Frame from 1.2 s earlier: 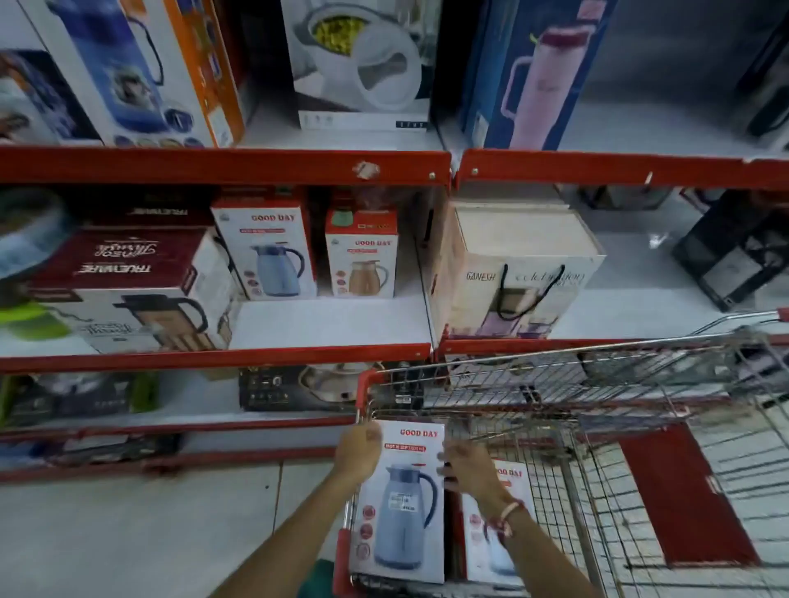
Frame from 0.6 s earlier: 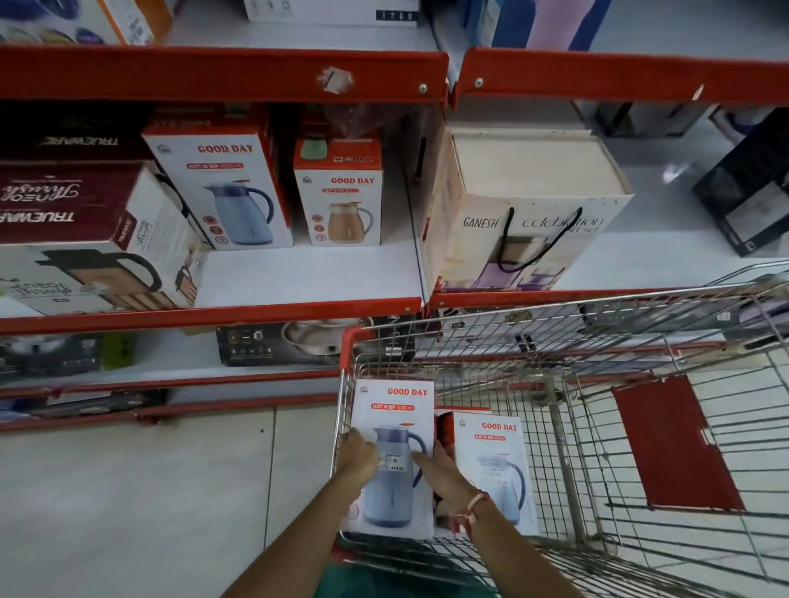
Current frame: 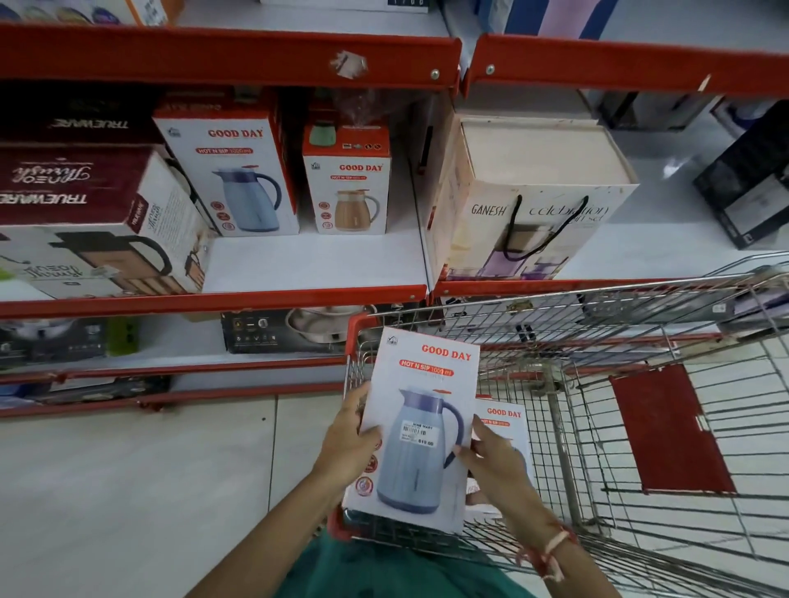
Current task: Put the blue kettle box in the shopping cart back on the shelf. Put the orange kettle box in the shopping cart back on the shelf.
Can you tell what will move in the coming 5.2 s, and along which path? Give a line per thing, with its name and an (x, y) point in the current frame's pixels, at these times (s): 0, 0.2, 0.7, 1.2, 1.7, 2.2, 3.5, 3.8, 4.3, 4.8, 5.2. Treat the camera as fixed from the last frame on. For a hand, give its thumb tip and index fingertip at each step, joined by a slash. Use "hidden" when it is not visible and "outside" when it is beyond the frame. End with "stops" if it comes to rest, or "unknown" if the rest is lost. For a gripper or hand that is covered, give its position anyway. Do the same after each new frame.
large Good Day blue kettle box: (415, 429) (409, 415) (329, 302) (248, 218) (249, 228) (237, 222) (215, 222) stops
small orange and white Good Day kettle box: (503, 444) (503, 444) (503, 444) hidden hidden hidden (437, 389) (412, 346) (363, 222) (350, 222) (353, 226)
left hand: (381, 425)/(371, 383) (375, 419)/(357, 379) (277, 343)/(260, 291) (206, 260)/(179, 243) (204, 270)/(181, 252) (197, 274)/(176, 251) (404, 410)/(400, 392) (370, 374)/(369, 350) (324, 273)/(313, 259) (310, 263)/(305, 250) (314, 270)/(306, 261)
right hand: (456, 446)/(449, 418) (450, 425)/(439, 401) (358, 336)/(364, 293) (266, 255)/(281, 230) (263, 263)/(279, 252) (272, 263)/(280, 242) (465, 405)/(465, 390) (448, 375)/(451, 339) (401, 270)/(411, 258) (381, 263)/(393, 254) (390, 265)/(397, 258)

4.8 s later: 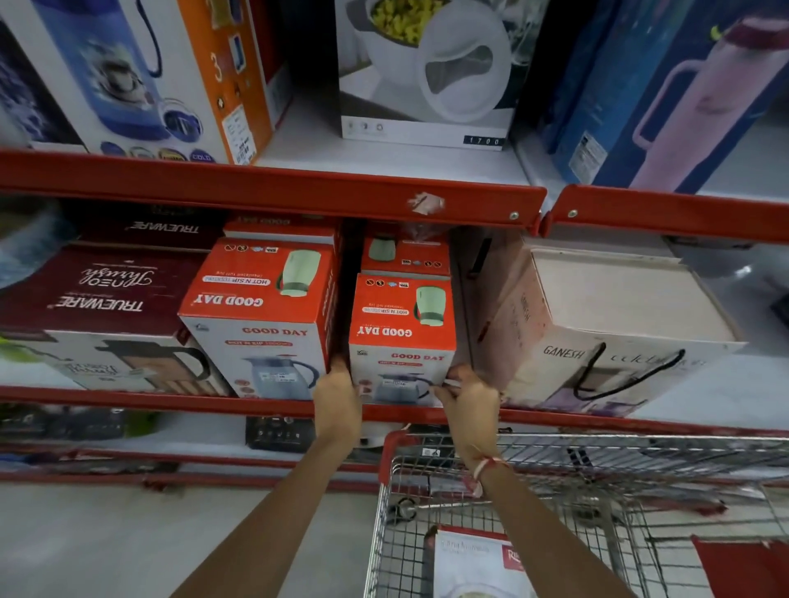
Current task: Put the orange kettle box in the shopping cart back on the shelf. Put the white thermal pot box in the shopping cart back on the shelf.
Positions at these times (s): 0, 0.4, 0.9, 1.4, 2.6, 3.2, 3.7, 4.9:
white Rishabh insulated casserole box: (481, 572) (481, 572) (481, 572) outside (473, 451) outside (441, 33) (447, 29)
left hand: (354, 380)/(349, 364) (358, 389)/(350, 377) (410, 499)/(418, 492) outside (355, 475)/(354, 392) (321, 52)/outside (352, 97)/(306, 10) (704, 121)/(636, 87)
right hand: (432, 387)/(445, 378) (441, 391)/(449, 383) (502, 529)/(506, 519) outside (592, 493)/(610, 435) (617, 35)/outside (534, 112)/(572, 61) (750, 72)/outside

